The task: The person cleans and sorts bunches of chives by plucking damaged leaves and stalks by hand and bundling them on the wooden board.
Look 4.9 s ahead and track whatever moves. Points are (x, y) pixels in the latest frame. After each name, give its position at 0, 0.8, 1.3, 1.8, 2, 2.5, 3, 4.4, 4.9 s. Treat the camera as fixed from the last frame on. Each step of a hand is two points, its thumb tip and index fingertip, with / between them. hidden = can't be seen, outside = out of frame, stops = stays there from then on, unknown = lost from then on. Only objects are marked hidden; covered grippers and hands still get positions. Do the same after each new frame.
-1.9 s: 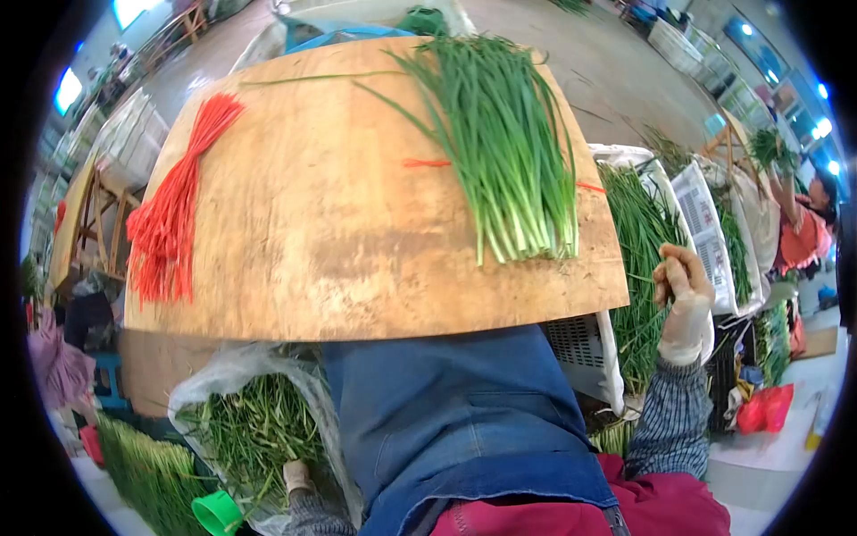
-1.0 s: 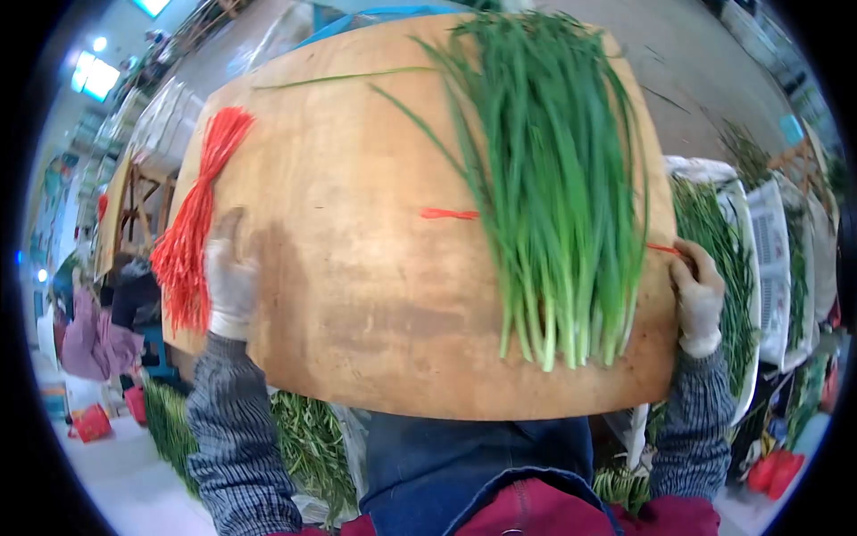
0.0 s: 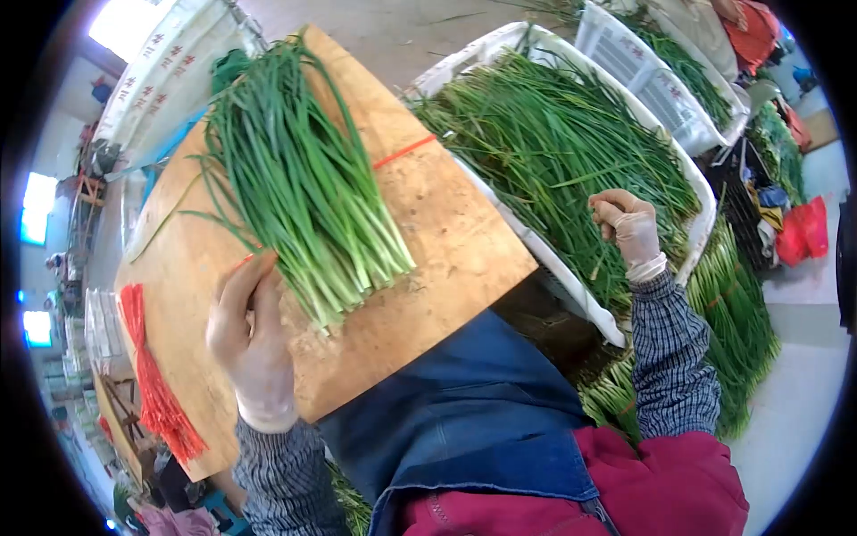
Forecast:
pile of cleaned chives: (303, 188) (297, 159) (292, 185) (292, 184) (288, 181) (291, 171) stops
left hand: (266, 281)/(263, 259) (349, 189)/(315, 199) (144, 261)/(156, 264) (236, 300)/(239, 288) (281, 258)/(283, 251) (281, 346)/(287, 331) (418, 343)/(423, 329) unknown
right hand: (598, 204)/(592, 202) (344, 274)/(371, 240) (355, 264)/(364, 244) (364, 151)/(384, 150) (347, 176)/(353, 171) (592, 128)/(583, 124) (601, 239)/(611, 246) unknown

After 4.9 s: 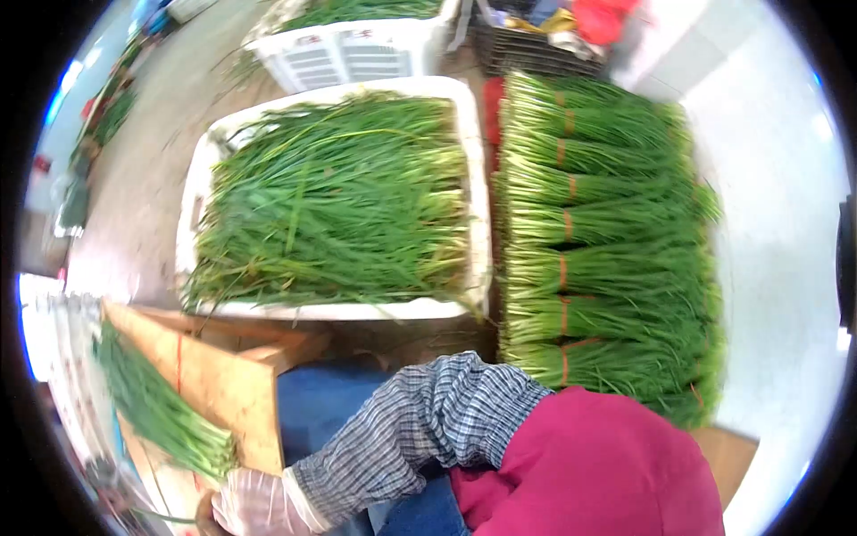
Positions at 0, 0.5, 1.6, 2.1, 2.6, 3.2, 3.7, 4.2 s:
bunch of untrimmed chives: hidden hidden hidden (199, 186) (205, 230) (207, 221) (231, 262) (245, 292)
left hand: (207, 521)/(196, 499) outside (271, 496)/(268, 489) (264, 487)/(255, 482) (252, 477)/(242, 470) (256, 476)/(256, 483) (249, 480)/(242, 474) (218, 316)/(215, 288)
right hand: (237, 522)/(239, 513) (270, 198)/(271, 188) (210, 221)/(213, 205) (193, 208)/(193, 192) (203, 249)/(196, 224) (205, 243)/(195, 209) (221, 272)/(214, 257) (249, 304)/(220, 282)

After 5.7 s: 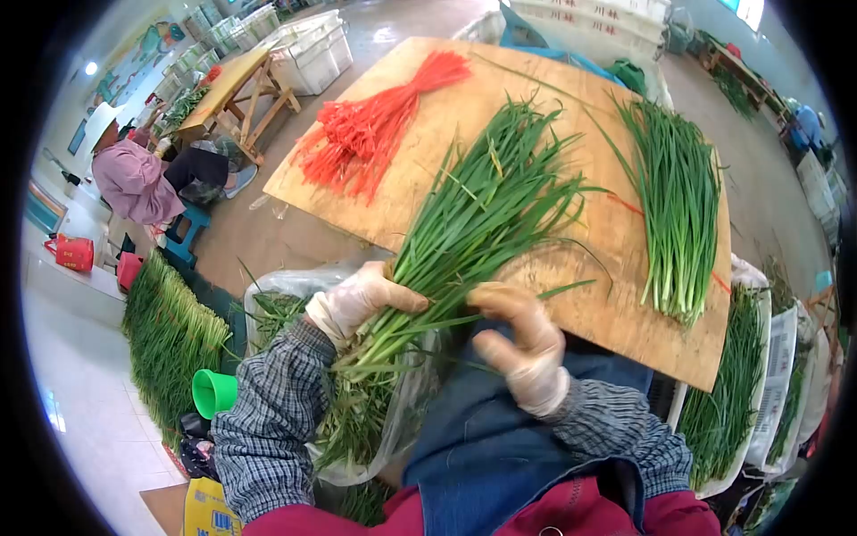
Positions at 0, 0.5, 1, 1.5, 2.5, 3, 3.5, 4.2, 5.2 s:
bunch of untrimmed chives: (462, 234) (418, 277) (339, 134) (418, 11) (451, 49) (434, 96) (481, 103) (508, 107) (464, 119)
left hand: (423, 307)/(434, 281) (378, 387)/(382, 321) (360, 132)/(360, 81) (435, 12)/outside (259, 125)/(290, 100) (361, 228)/(370, 210) (422, 258)/(414, 231) (469, 247)/(417, 203) (344, 194)/(336, 177)
right hand: (480, 342)/(483, 305) (419, 274)/(398, 270) outside outside outside outside outside outside outside

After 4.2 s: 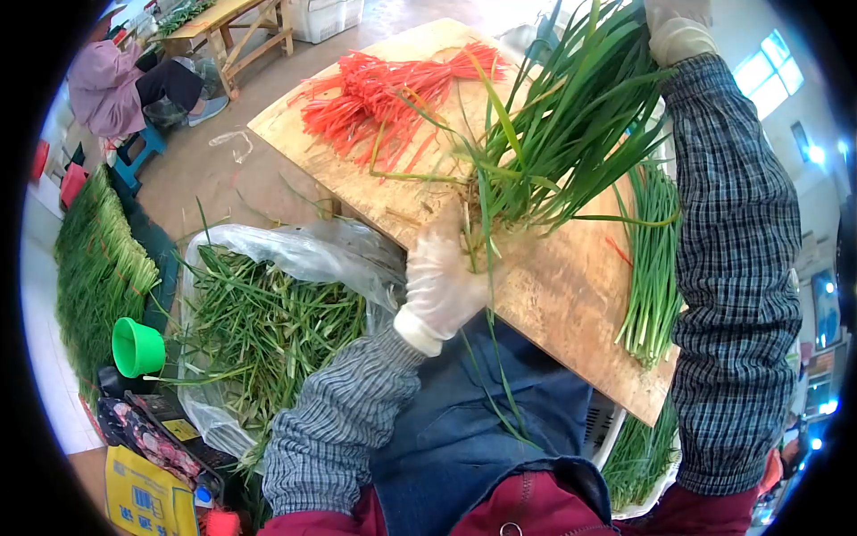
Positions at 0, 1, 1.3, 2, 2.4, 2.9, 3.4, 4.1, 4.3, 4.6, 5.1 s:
bunch of untrimmed chives: (569, 134) (559, 137) (433, 164) (470, 242) (497, 240) (507, 245) (514, 260) stops
handful of damaged chive leaves: hidden (381, 147) (210, 245) (308, 286) (256, 360) hidden hidden hidden hidden hidden hidden
left hand: (497, 261)/(457, 199) (411, 167)/(399, 141) (249, 259)/(234, 201) (330, 276)/(342, 278) (223, 350)/(230, 351) (317, 330)/(311, 311) (355, 291)/(361, 288) (209, 357)/(198, 342) (386, 296)/(382, 282) (290, 309)/(287, 304) (430, 306)/(413, 300)
right hand: outside/(658, 1) (664, 8)/(664, 7) (610, 21)/(607, 21) (603, 129)/(590, 134) (622, 149)/(613, 151) (630, 155)/(623, 157) (645, 163)/(636, 167) (645, 165)/(634, 165) (647, 162)/(636, 162) (644, 169)/(636, 169) (640, 177)/(632, 179)

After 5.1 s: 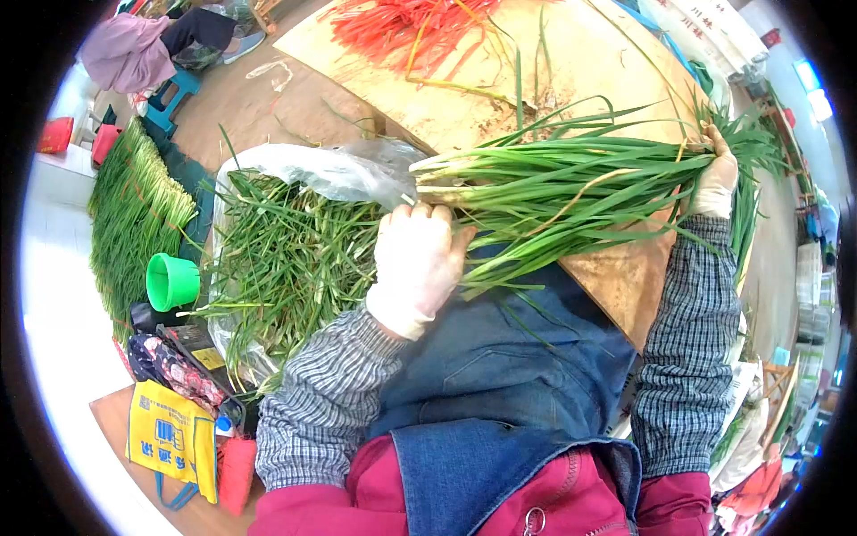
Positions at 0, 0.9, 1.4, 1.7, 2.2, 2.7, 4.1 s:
bunch of untrimmed chives: (569, 190) (545, 184) (546, 186) (539, 183) (537, 187) (533, 185) (531, 183)
left hand: (464, 233)/(445, 224) (349, 306)/(348, 284) (446, 219)/(434, 194) (279, 269)/(281, 260) (448, 270)/(452, 247) (450, 306)/(430, 270) (502, 280)/(484, 264)
right hand: (711, 126)/(702, 126) (672, 140)/(669, 133) (672, 148)/(678, 136) (678, 127)/(663, 131) (670, 142)/(669, 135) (664, 146)/(666, 138) (655, 144)/(658, 131)

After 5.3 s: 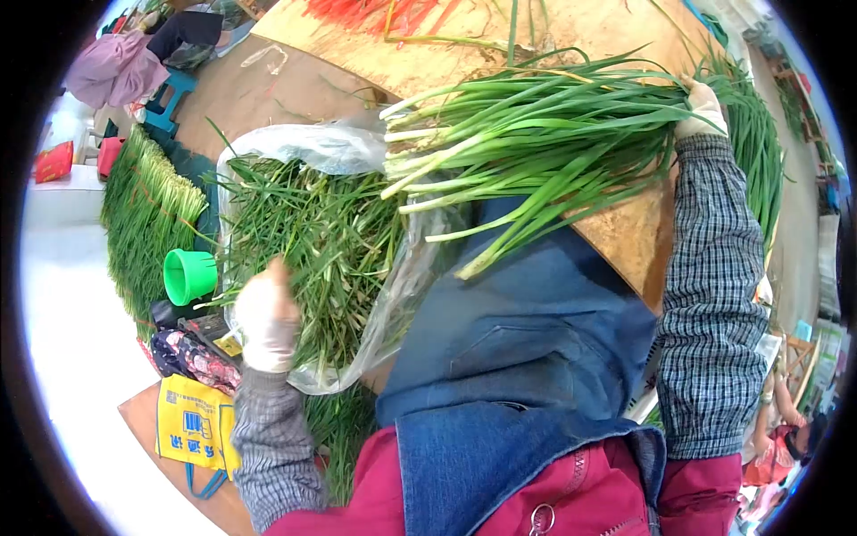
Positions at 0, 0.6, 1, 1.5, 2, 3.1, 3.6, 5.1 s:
bunch of untrimmed chives: (542, 141) (556, 145) (563, 145) (561, 153) (572, 150) (584, 158) (587, 163) (619, 178)
left hand: (280, 281)/(282, 253) (423, 167)/(409, 144) (464, 171)/(459, 154) (252, 284)/(251, 280) (460, 176)/(454, 152) (457, 186)/(433, 174) (487, 183)/(486, 176) (525, 235)/(507, 178)
right hand: (684, 77)/(667, 72) (703, 69)/(693, 71) (718, 70)/(708, 70) (719, 63)/(711, 66) (735, 64)/(729, 76) (741, 63)/(733, 66) (744, 69)/(736, 70) (775, 101)/(765, 97)

